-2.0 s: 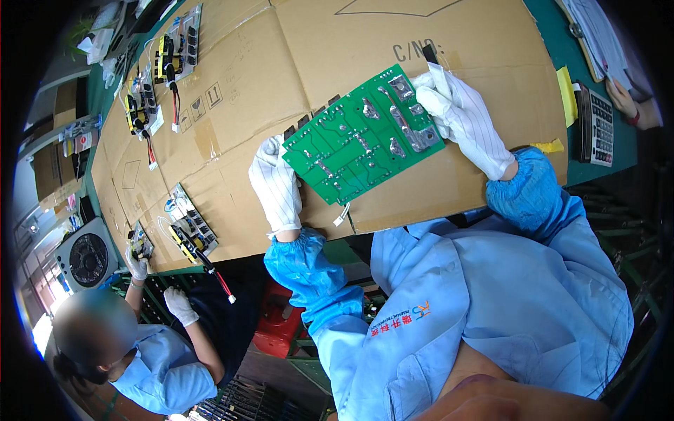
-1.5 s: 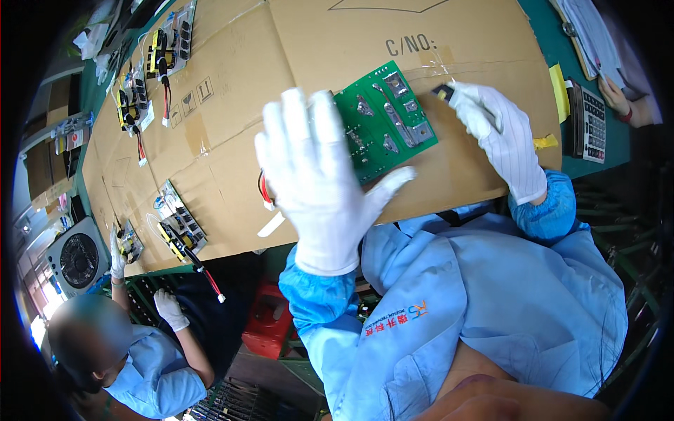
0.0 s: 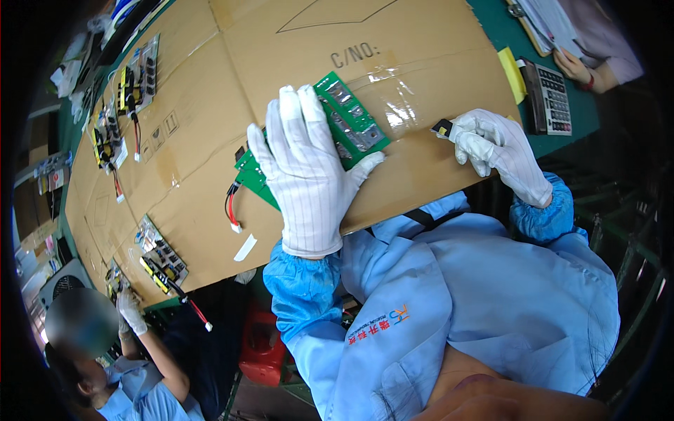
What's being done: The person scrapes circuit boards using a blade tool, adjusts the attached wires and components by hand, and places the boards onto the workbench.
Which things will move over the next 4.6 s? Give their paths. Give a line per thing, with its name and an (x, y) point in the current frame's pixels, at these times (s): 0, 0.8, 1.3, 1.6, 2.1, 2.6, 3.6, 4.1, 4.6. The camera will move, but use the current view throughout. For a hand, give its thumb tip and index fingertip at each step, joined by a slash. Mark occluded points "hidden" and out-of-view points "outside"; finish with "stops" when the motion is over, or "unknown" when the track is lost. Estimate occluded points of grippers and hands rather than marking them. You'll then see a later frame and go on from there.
blade tool with white wrapped handle: (453, 132) (495, 156) (503, 137) (501, 145) (495, 131) (489, 141) (487, 153) (491, 172) (483, 171)
right hand: (463, 138)/(454, 137) (504, 178)/(497, 152) (509, 154)/(505, 137) (504, 166)/(502, 150) (510, 158)/(505, 127) (502, 178)/(503, 144) (497, 194)/(502, 152) (509, 204)/(503, 170) (509, 191)/(478, 172)

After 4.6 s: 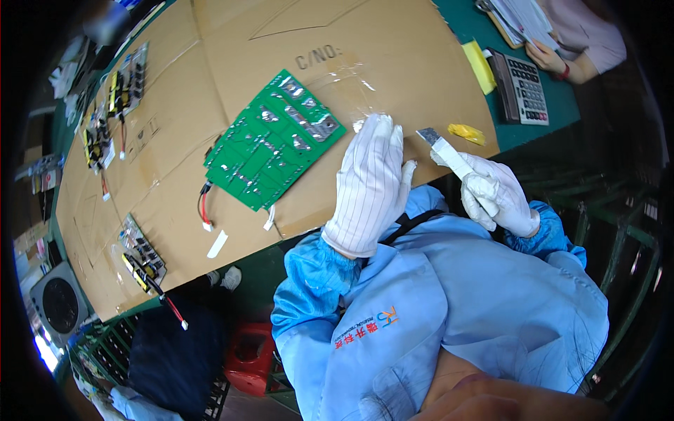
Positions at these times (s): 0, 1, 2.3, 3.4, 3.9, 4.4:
green circuit board with wires: (272, 142) (280, 145) (281, 140) (264, 157) (236, 199) (206, 222)
blade tool with white wrapped handle: (450, 157) (365, 115) (360, 82) (327, 103) (272, 191) (238, 237)
left hand: (406, 166)/(398, 128) (213, 178)/(199, 159) (206, 161)/(209, 148) (187, 193)/(200, 162) (160, 216)/(192, 167) (149, 240)/(171, 187)
right hand: (476, 174)/(446, 160) (366, 115)/(352, 95) (375, 93)/(364, 72) (352, 110)/(329, 106) (290, 193)/(270, 190) (262, 228)/(239, 225)

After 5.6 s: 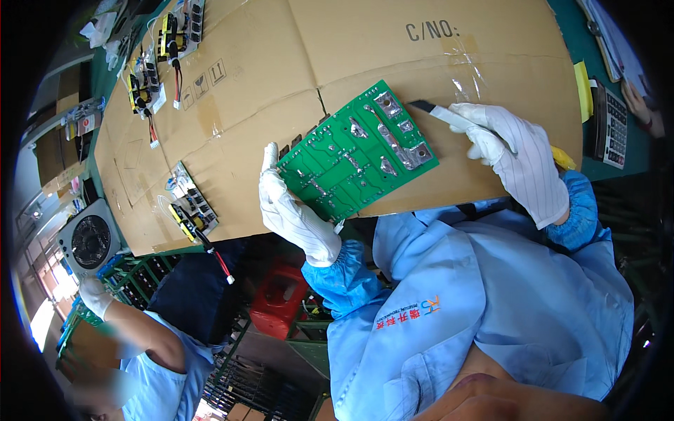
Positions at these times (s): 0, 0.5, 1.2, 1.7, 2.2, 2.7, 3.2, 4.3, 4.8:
green circuit board with wires: (356, 154) (356, 155) (357, 156) (357, 154) (357, 150) (356, 153) (357, 153) (281, 138) (287, 126)
blade tool with white wrapped handle: (451, 118) (457, 122) (454, 121) (462, 111) (455, 114) (452, 123) (427, 143) (182, 107) (244, 29)
left hand: (266, 176)/(271, 149) (264, 182)/(270, 150) (281, 176)/(272, 150) (273, 175)/(275, 148) (269, 173)/(274, 148) (272, 172)/(274, 147) (276, 170)/(274, 147) (286, 233)/(258, 195) (281, 211)/(237, 175)
right hand: (472, 140)/(465, 117) (478, 136)/(457, 109) (490, 138)/(458, 106) (487, 126)/(472, 102) (481, 126)/(469, 104) (475, 134)/(459, 111) (455, 149)/(435, 126) (224, 90)/(244, 107) (359, 5)/(317, 29)

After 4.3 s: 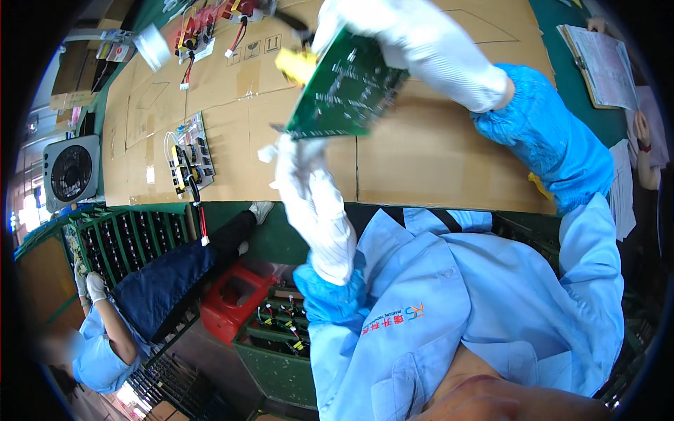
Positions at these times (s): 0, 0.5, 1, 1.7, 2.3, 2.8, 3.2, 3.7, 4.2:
green circuit board with wires: (345, 84) (367, 68) (360, 76) (338, 50) (420, 43) (368, 140) (359, 140) stops
blade tool with white wrapped handle: (293, 21) outside (340, 0) hidden hidden hidden (372, 325) (371, 201) (442, 84)
left hand: (308, 175)/(287, 141) (326, 136)/(297, 97) (298, 97)/(285, 79) (349, 151)/(312, 124) (501, 200)/(512, 191) (276, 142)/(316, 120) (272, 145)/(301, 130) (274, 140)/(302, 125) (273, 139)/(301, 127)
right hand: (340, 23)/(330, 50) (443, 16)/(409, 21) (377, 0)/(357, 7) (295, 3)/(302, 8) (391, 5)/(387, 6) (306, 74)/(288, 69) (395, 278)/(400, 247) (410, 190)/(391, 160) (428, 102)/(413, 105)

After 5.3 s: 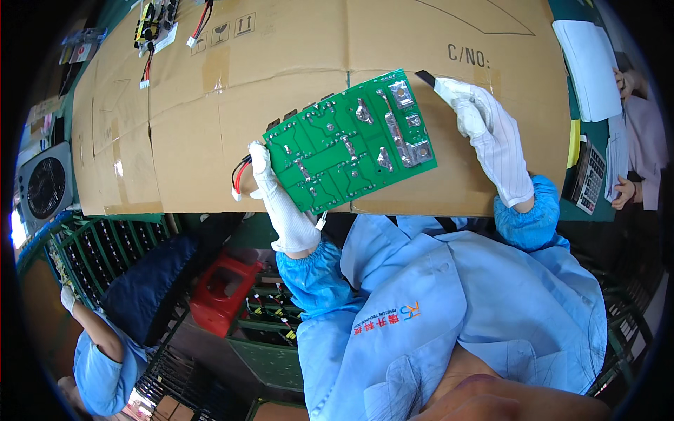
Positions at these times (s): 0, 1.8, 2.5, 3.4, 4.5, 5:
green circuit board with wires: (352, 142) (352, 145) (352, 147) (341, 171) (350, 156) (353, 142)
blade tool with white wrapped handle: (444, 91) (441, 90) (442, 91) (453, 112) (454, 89) (448, 76)
left hand: (249, 152)/(278, 127) (262, 161)/(275, 140) (269, 158)/(284, 136) (269, 171)/(282, 148) (277, 158)/(291, 136) (277, 150)/(294, 133)
right hand: (457, 110)/(450, 87) (429, 111)/(425, 115) (429, 116)/(423, 116) (425, 147)/(415, 140) (433, 126)/(420, 128) (434, 113)/(420, 103)

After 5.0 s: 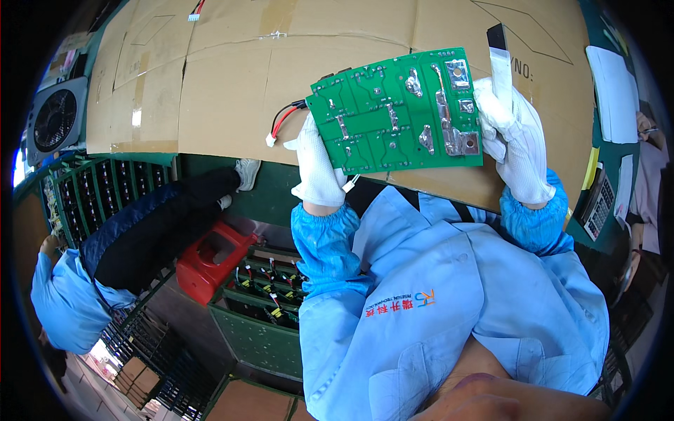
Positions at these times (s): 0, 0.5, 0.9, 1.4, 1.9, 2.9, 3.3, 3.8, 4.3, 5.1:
green circuit board with wires: (398, 113) (391, 113) (318, 105) (183, 105) stops
blade tool with white wrapped handle: (501, 71) (491, 68) (435, 66) (402, 58) outside hidden hidden (315, 48) (487, 84) (493, 58)
green circuit board with wires: hidden hidden hidden outside outside outside outside (374, 102) (392, 97) (393, 96)
left hand: (315, 107)/(335, 95) (319, 109)/(334, 93) (229, 133)/(258, 107) (183, 121)/(167, 107) (257, 150)/(231, 154) (306, 165)/(296, 154) (302, 173)/(298, 157) (303, 156)/(286, 135) (370, 141)/(315, 79) (374, 157)/(327, 67)
right hand: (485, 98)/(469, 90) (482, 89)/(467, 86) (430, 85)/(407, 69) (391, 73)/(381, 69) outside outside outside (321, 73)/(289, 49) (473, 92)/(462, 64) (481, 73)/(460, 55)

